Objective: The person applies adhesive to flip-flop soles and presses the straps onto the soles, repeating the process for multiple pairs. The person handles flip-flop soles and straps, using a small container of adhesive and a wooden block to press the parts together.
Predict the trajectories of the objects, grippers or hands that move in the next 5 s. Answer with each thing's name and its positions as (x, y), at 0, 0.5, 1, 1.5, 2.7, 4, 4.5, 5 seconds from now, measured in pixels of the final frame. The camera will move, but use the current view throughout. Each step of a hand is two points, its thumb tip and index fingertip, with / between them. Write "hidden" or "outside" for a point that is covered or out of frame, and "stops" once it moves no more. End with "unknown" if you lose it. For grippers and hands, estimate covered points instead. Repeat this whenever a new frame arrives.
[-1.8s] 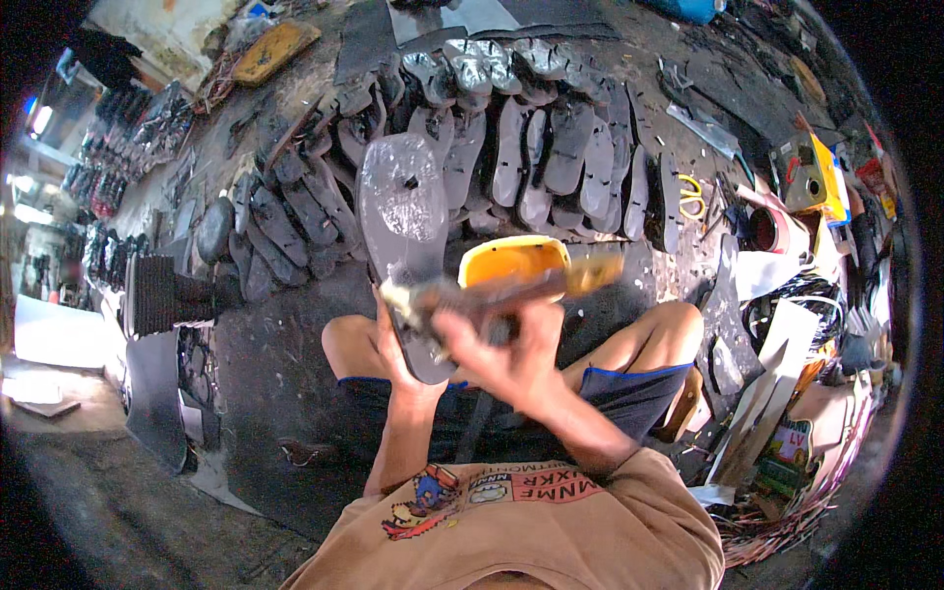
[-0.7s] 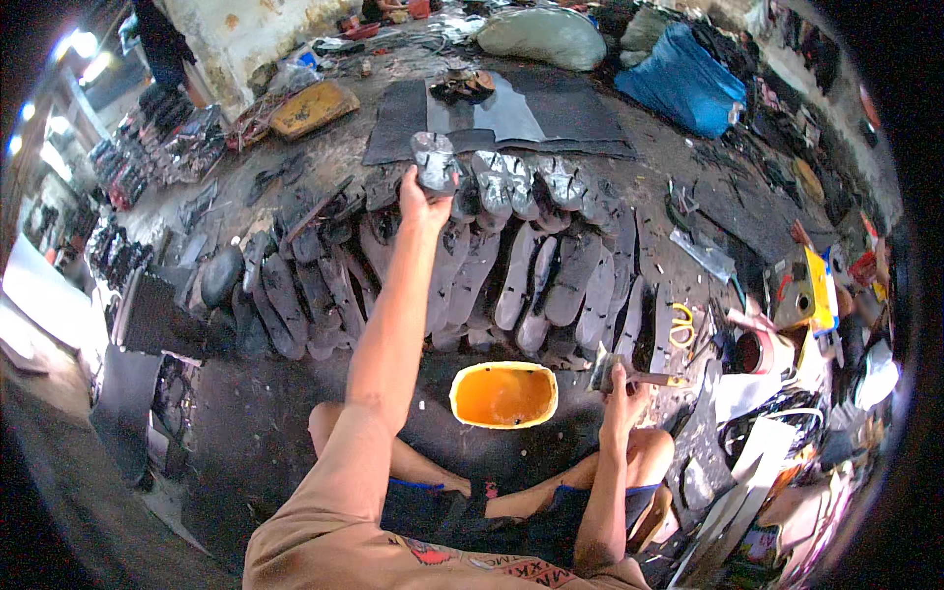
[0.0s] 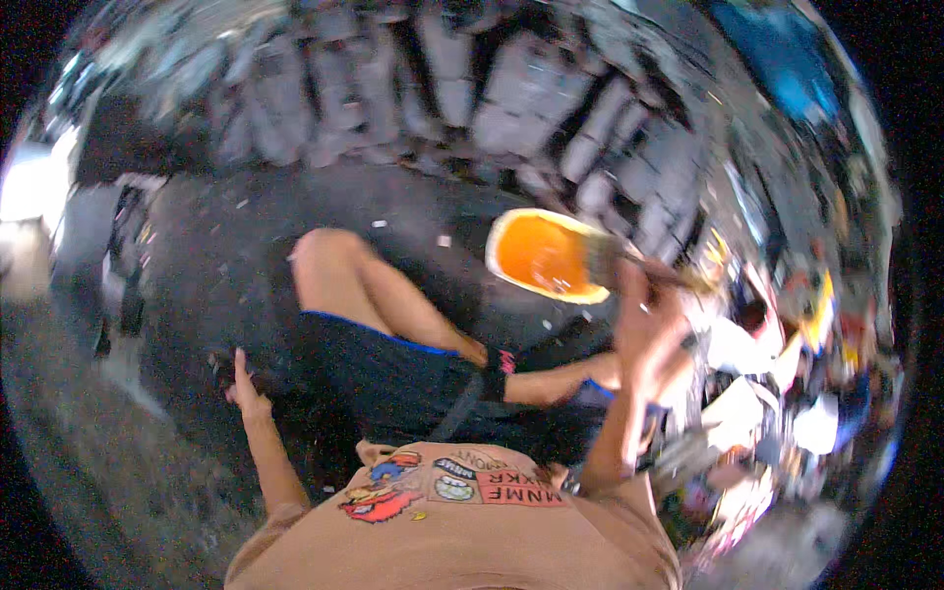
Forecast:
glue brush with yellow-tipped handle: (646, 270) (667, 282) (694, 265) (624, 279) (644, 273) (716, 294) (629, 272) (644, 300)
dark flip-flop: outside (553, 3) stops
dark flip-flop: (229, 376) (330, 283) (447, 244) (502, 264) (492, 194) hidden hidden hidden
dark flip-flop: hidden hidden hidden hidden hidden hidden (237, 323) (369, 299)
left hand: (239, 351)/(232, 358) (319, 337)/(296, 309) (390, 262)/(421, 238) (441, 293)/(474, 270) (409, 219)/(459, 189) (284, 409)/(256, 388) (197, 354)/(180, 339) (346, 337)/(346, 317)
right hand: (638, 267)/(647, 268) (652, 279)/(653, 278) (681, 259)/(684, 246) (580, 257)/(607, 250) (594, 264)/(606, 271) (705, 284)/(704, 282) (617, 271)/(623, 267) (631, 298)/(634, 294)

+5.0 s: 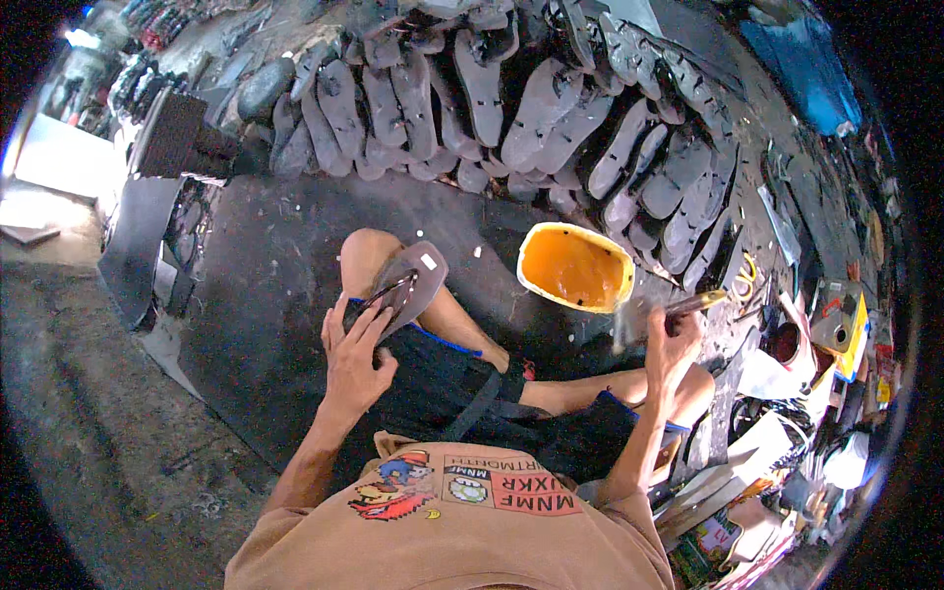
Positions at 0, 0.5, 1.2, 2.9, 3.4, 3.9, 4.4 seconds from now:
glue brush with yellow-tipped handle: (667, 313) (625, 229) (584, 301) (735, 432) (740, 483) (689, 487) (693, 495)
yellow tub of adhesive: (575, 267) (575, 267) (575, 267) (575, 267) (578, 267) (604, 262) (752, 314)
dark flip-flop: (398, 292) (464, 262) (476, 218) hidden (559, 23) stops
black rectangular rubber sheet: (717, 434) (717, 434) (717, 434) (717, 434) (717, 434) (697, 425) (702, 437)
left hand: (380, 336)/(381, 316) (420, 290)/(458, 274) (409, 269)/(459, 236) (470, 95)/(484, 89) (498, 235)/(505, 234) (522, 233)/(523, 229) (707, 289)/(700, 287)
right hand: (653, 310)/(658, 308) (600, 220)/(618, 211) (558, 284)/(579, 273) (754, 450)/(751, 409) (738, 467)/(727, 463) (686, 473)/(673, 487) (680, 490)/(674, 498)

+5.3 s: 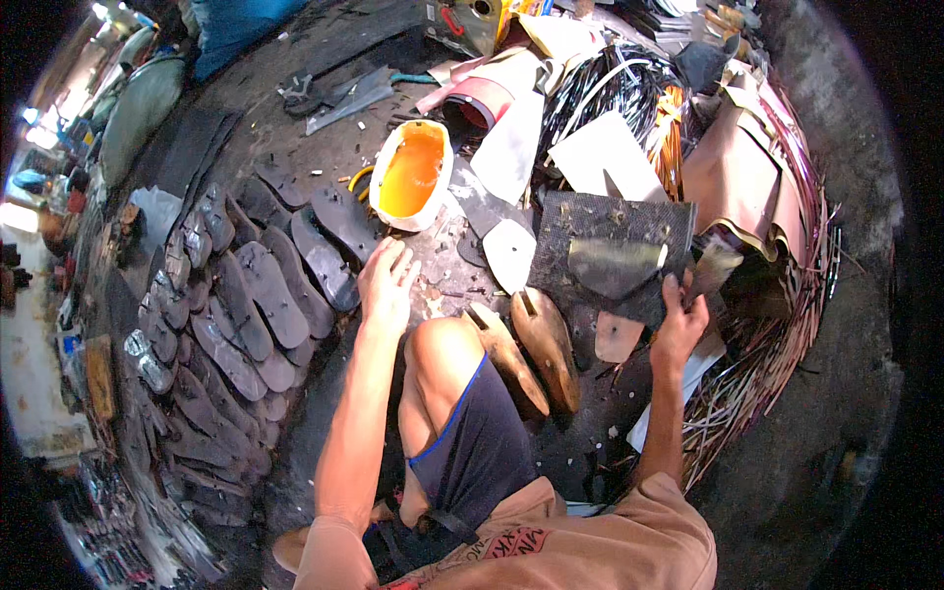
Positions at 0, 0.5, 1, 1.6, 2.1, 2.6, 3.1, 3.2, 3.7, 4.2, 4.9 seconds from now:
glue brush with yellow-tipped handle: (702, 283) (683, 161) (481, 54) (428, 146) stops
black rectangular rubber sheet: (611, 255) (566, 183) (416, 162) (407, 184) stops
wooden shoe last: (546, 350) (546, 350) (546, 350) (546, 350) (536, 323) (308, 435) (309, 456) stops
wooden shoe last: (507, 361) (507, 361) (507, 361) (507, 361) (510, 333) (292, 480) (324, 475) (311, 468) stops
brown flip-flop with dark sole: (347, 218) (347, 218) (347, 218) (347, 218) (347, 218) (347, 218) (340, 234) (355, 221) (249, 520) (216, 525) outside
left hand: (390, 244)/(391, 239) (387, 247)/(397, 236) (374, 208)/(376, 217) (312, 392)/(310, 377) (305, 481)/(302, 468) (285, 501)/(283, 492) (341, 470)/(314, 458) (339, 465)/(316, 451) (258, 533)/(235, 515) (285, 520)/(249, 517) (329, 583)/outside
right hand: (670, 278)/(674, 270) (669, 182)/(653, 168) (471, 74)/(478, 77) (588, 239)/(593, 236) (559, 342)/(564, 341) (338, 472)/(358, 445) (378, 276)/(390, 264) (390, 254)/(400, 246) (329, 470)/(318, 460) (292, 498)/(250, 490) (332, 570)/(295, 564)

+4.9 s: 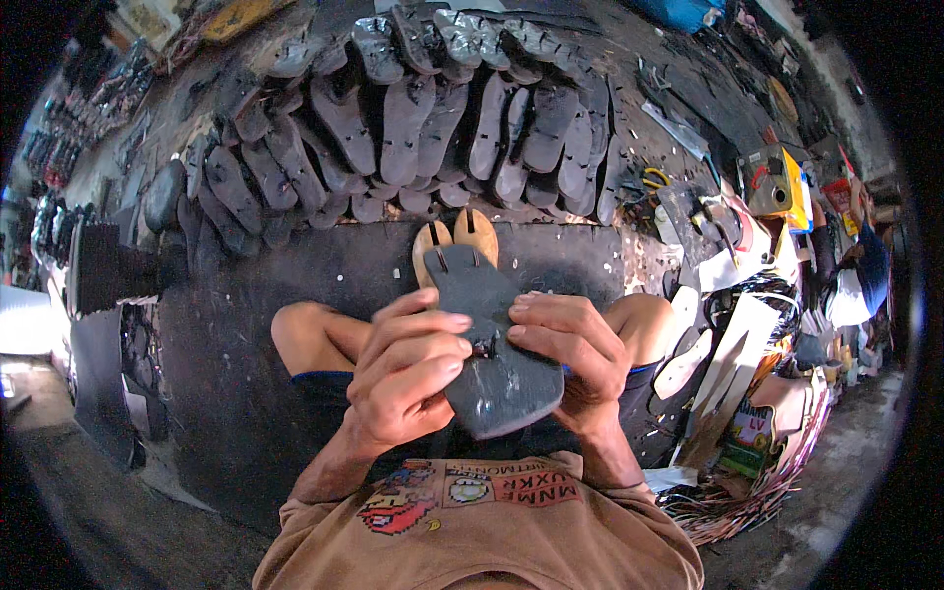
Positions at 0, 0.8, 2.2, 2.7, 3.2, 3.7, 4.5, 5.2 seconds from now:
wooden shoe last: (476, 240) (501, 266) (468, 310) (453, 332) (454, 327) (454, 335) (447, 308) (456, 291)
brown flip-flop with dark sole: (487, 342) (346, 265) (362, 288) (362, 262) (384, 292) (380, 269) (412, 282) (422, 292)
left hand: (474, 378)/(463, 353) (291, 224)/(301, 201) (316, 222)/(304, 197) (355, 214)/(330, 185) (373, 226)/(356, 186) (381, 227)/(347, 191) (404, 252)/(367, 196) (414, 265)/(421, 250)
right hand: (511, 368)/(516, 325) (516, 292)/(522, 262) (512, 380)/(520, 337) (499, 383)/(508, 337) (502, 378)/(511, 335) (493, 390)/(508, 345) (481, 369)/(496, 325) (495, 296)/(472, 276)

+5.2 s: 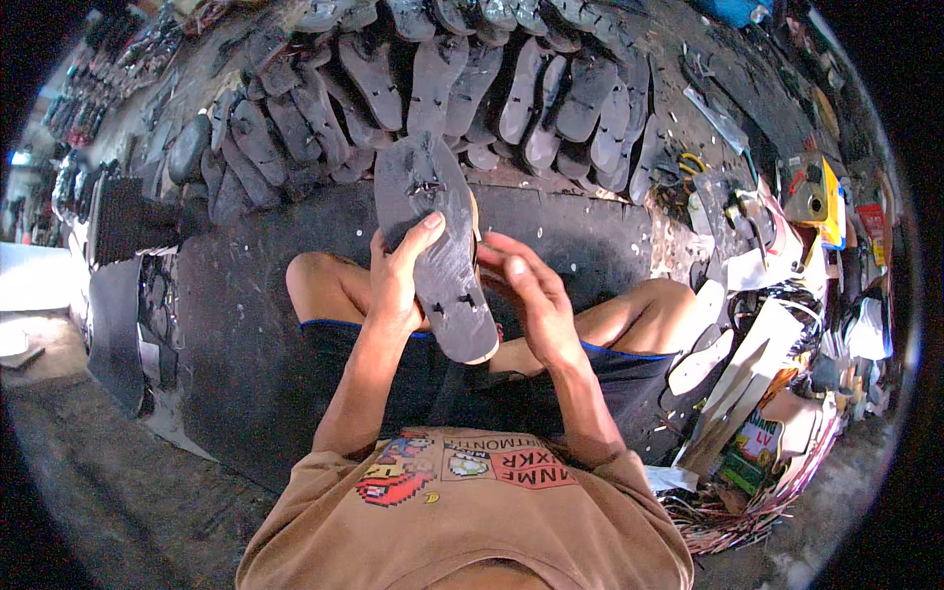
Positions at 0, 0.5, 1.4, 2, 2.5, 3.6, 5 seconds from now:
wooden shoe last: (472, 251) (471, 242) (451, 231) (491, 231) (521, 231) stops
wooden shoe last: (454, 220) (454, 220) (454, 220) (454, 220) (454, 220) (454, 220) (472, 250)
brown flip-flop with dark sole: (435, 248) (438, 241) (427, 181) (495, 264) (464, 269) (190, 284) (190, 284)
brown flip-flop with dark sole: (586, 97) (586, 97) (586, 97) (586, 97) (586, 97) (428, 252) (360, 240)
left hand: (430, 220)/(441, 206) (444, 212)/(425, 199) (393, 220)/(454, 207) (448, 286)/(516, 285) (435, 321)/(421, 287) (407, 263)/(378, 213) (307, 200)/(326, 167)
right hand: (513, 261)/(492, 239) (465, 293)/(480, 240) (462, 309)/(502, 251) (512, 223)/(511, 131) (508, 247)/(484, 179) (495, 264)/(505, 225) (472, 278)/(495, 234)

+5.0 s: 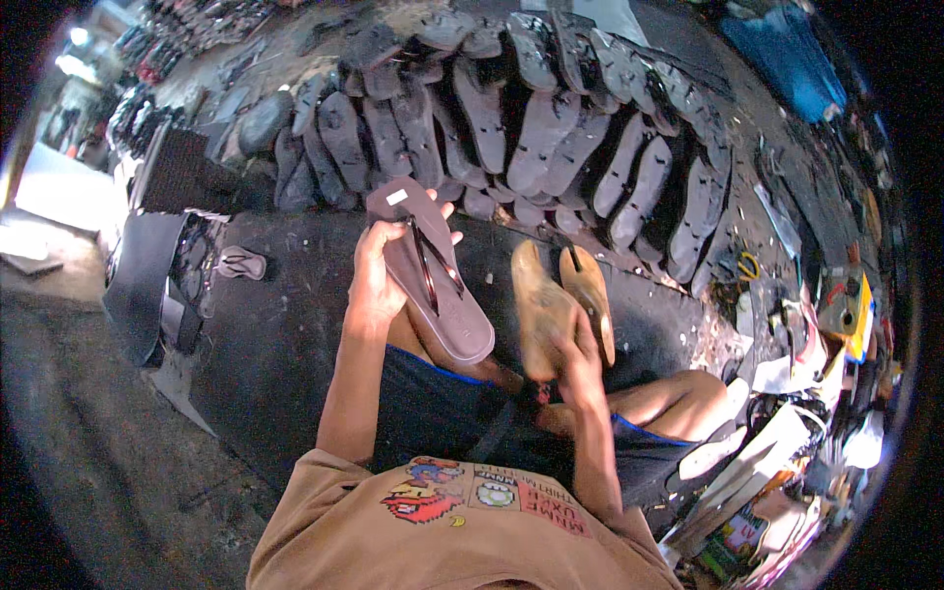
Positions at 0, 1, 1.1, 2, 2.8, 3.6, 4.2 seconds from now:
wooden shoe last: (541, 310) (502, 315) (503, 312) (485, 429) (555, 372) (535, 298) (566, 294)
brown flip-flop with dark sole: (431, 271) (473, 281) (472, 284) (535, 406) (522, 346) (438, 255) (272, 254)
left hand: (398, 224)/(420, 192) (490, 250)/(489, 200) (468, 249)/(472, 208) (468, 466)/(495, 395) (510, 380)/(524, 383) (415, 306)/(398, 276) (305, 292)/(302, 287)
right hand: (538, 338)/(564, 298) (517, 391)/(550, 334) (518, 383)/(547, 326) (507, 441)/(479, 430) (554, 471)/(566, 383) (519, 351)/(560, 294) (623, 239)/(653, 216)

